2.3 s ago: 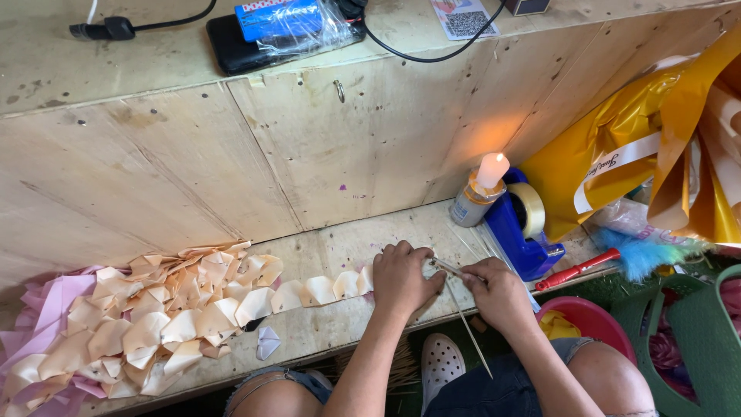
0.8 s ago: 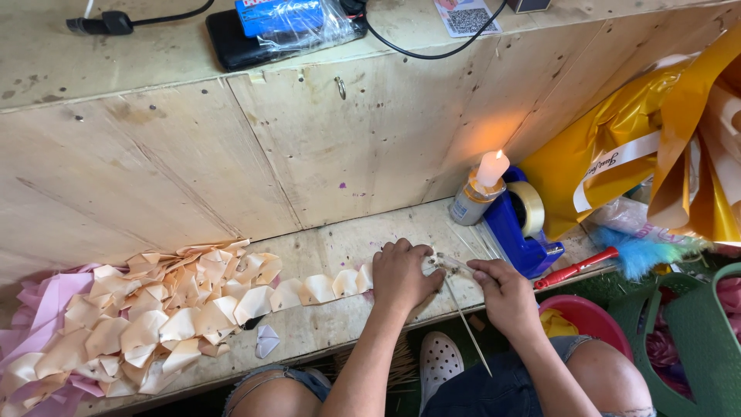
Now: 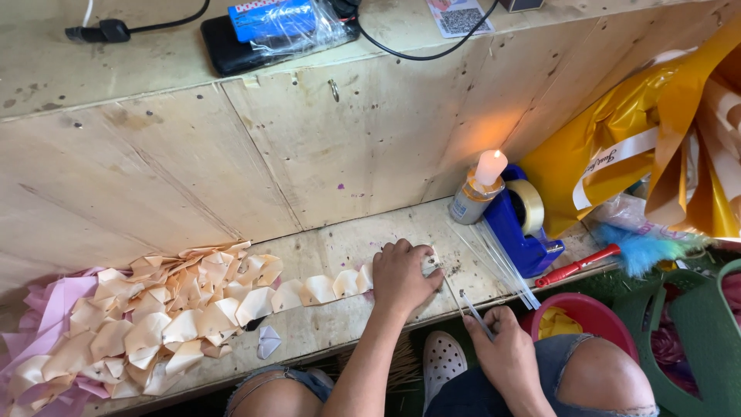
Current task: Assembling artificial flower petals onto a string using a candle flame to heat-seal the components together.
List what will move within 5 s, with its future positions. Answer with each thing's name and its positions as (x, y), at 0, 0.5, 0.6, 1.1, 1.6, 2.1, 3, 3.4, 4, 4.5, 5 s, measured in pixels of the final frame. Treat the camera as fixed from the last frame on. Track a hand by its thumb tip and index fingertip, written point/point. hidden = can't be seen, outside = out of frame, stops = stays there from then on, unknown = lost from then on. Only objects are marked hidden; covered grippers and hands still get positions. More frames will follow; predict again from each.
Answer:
wooden skewer: (456, 301) (456, 303) (455, 301) (456, 303) (454, 306) (453, 309) (447, 309) (450, 308) stops
left hand: (443, 271)/(430, 255) (442, 272)/(429, 258) (442, 272)/(429, 258) (440, 273)/(439, 258) (421, 267)/(433, 259) (419, 273)/(434, 265) (413, 278)/(425, 267) (416, 277)/(423, 268) (426, 285)/(431, 268) (444, 302)/(437, 279) (450, 315)/(450, 293)
right hand: (466, 318)/(486, 332) (465, 324)/(465, 315) (465, 325)/(464, 318) (465, 323)/(463, 319) (461, 326)/(461, 322) (457, 327)/(458, 323) (455, 326)/(454, 325) (456, 324)/(456, 324) (452, 325)/(451, 324) (454, 325)/(447, 324) (456, 324)/(453, 321)

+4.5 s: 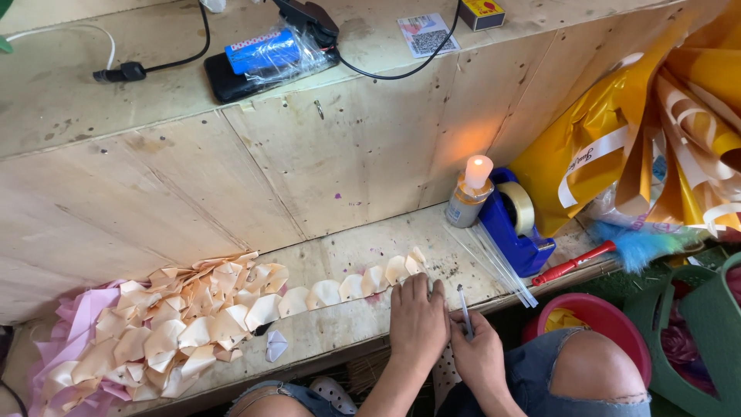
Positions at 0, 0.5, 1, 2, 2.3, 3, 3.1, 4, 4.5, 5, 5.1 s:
wooden skewer: (446, 313) (451, 312) (451, 314) (449, 313) (448, 314) (448, 325) stops
translucent glue stick: (467, 316) (472, 313) (472, 313) (470, 315) (469, 316) (474, 306) (490, 284) (538, 169) (538, 173) stops
left hand: (442, 301)/(435, 280) (448, 314)/(448, 292) (448, 320)/(446, 293) (442, 310)/(448, 291) (447, 316)/(446, 288) (447, 315)/(443, 288) (448, 318)/(443, 289) (451, 318)/(446, 287) stops
right hand: (452, 324)/(447, 323) (455, 322)/(453, 320) (454, 321)/(452, 320) (452, 324)/(453, 323) (450, 324)/(450, 323) (468, 315)/(467, 301) (486, 297)/(491, 277) (524, 166)/(515, 157) (529, 167)/(521, 161) (523, 168)/(520, 162) (521, 170)/(520, 165)

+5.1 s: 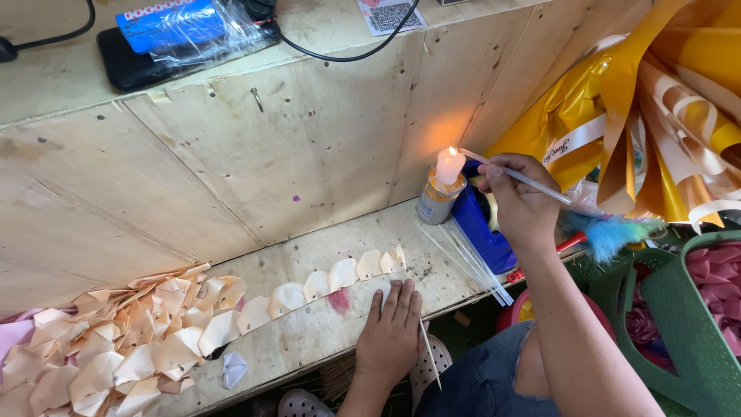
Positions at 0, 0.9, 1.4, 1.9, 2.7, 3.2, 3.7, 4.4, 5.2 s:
translucent glue stick: (515, 175) (514, 176) (520, 171) (517, 171) (522, 169) (519, 169) (520, 169) (517, 174) (422, 232)
right hand: (493, 167)/(492, 162) (485, 167)/(492, 165) (491, 160)/(494, 163) (490, 161)/(494, 160) (492, 157)/(496, 161) (492, 159)/(497, 161) (493, 158)/(496, 160) (488, 168)/(496, 164) (401, 251)/(401, 250)

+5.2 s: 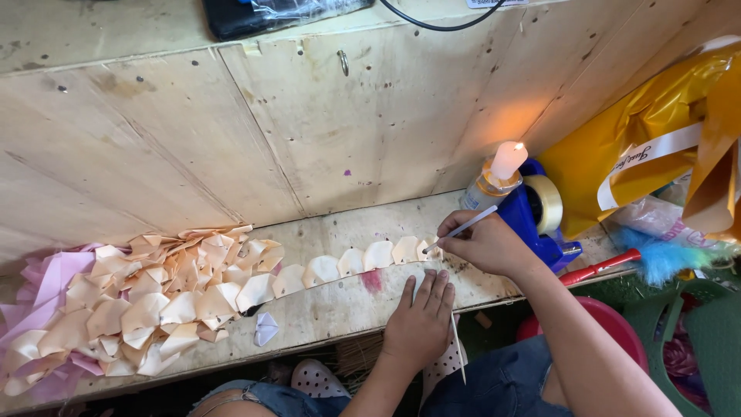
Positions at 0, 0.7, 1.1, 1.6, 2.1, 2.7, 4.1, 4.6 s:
translucent glue stick: (465, 226) (452, 234) (462, 221) (471, 213) (426, 237) (427, 228) (427, 247) (474, 241)
right hand: (441, 242)/(440, 241) (442, 248)/(439, 248) (437, 239)/(442, 243) (435, 228)/(438, 231) (413, 249)/(412, 253) (412, 239)/(406, 242) (442, 250)/(414, 221) (469, 246)/(472, 237)

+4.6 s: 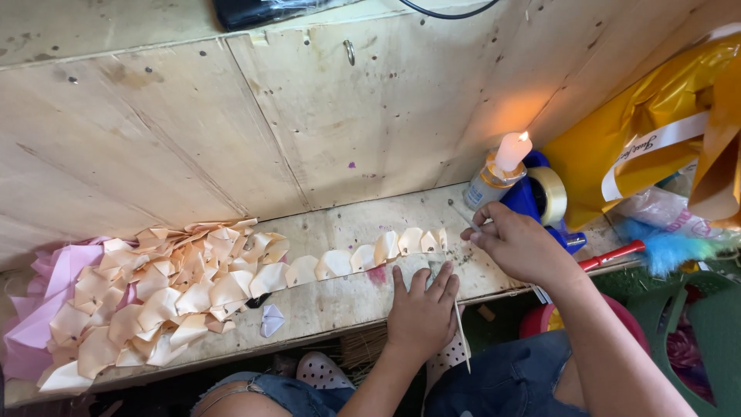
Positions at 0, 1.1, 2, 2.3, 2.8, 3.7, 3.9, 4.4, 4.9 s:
wooden skewer: (459, 316) (456, 319) (439, 324) (439, 325) (439, 320) (438, 319) (437, 319) (444, 316) (445, 315)
translucent glue stick: (477, 232) hidden (489, 289) stops
left hand: (462, 307)/(455, 275) (450, 313)/(451, 276) (429, 308)/(440, 277) (426, 309)/(441, 277) (433, 317)/(439, 278) (426, 317)/(435, 278) (424, 317)/(438, 279) (415, 288)/(394, 253) (412, 291)/(393, 256)
right hand: (472, 236)/(475, 228) (462, 304)/(482, 313) (438, 333)/(436, 317) (437, 335)/(433, 317) (438, 328)/(438, 319) (439, 329)/(433, 330) (438, 328)/(430, 334) (445, 325)/(435, 339) (445, 325)/(441, 327)

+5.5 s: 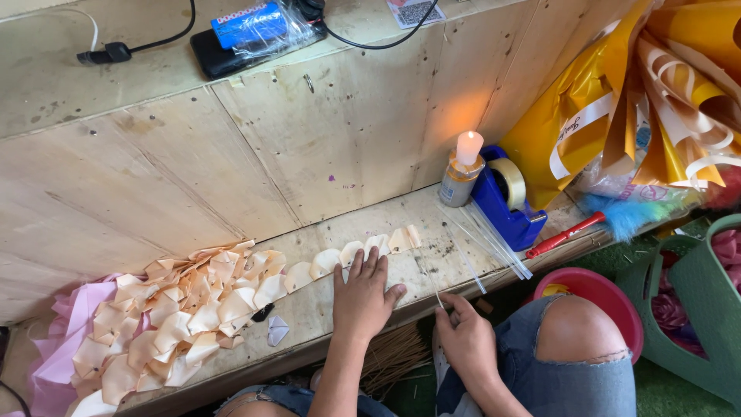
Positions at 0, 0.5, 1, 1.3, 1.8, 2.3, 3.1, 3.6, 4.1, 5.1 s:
wooden skewer: (439, 300) (429, 297) (427, 297) (428, 301) (427, 300) (425, 298) (424, 296) (429, 294) stops
left hand: (404, 285)/(384, 255) (401, 287)/(384, 257) (399, 290)/(383, 257) (398, 290)/(383, 258) (396, 269)/(390, 249) (394, 249)/(399, 248) (379, 245)/(402, 244) (382, 247)/(403, 239) (380, 248)/(403, 240) (377, 254)/(402, 243)
right hand: (438, 309)/(439, 297) (434, 308)/(429, 300) (433, 310)/(428, 298) (430, 311)/(430, 296) (430, 310)/(428, 299) (428, 308)/(427, 299) (430, 307)/(426, 300) (434, 305)/(429, 299) (437, 303)/(433, 294) (429, 296)/(434, 287)

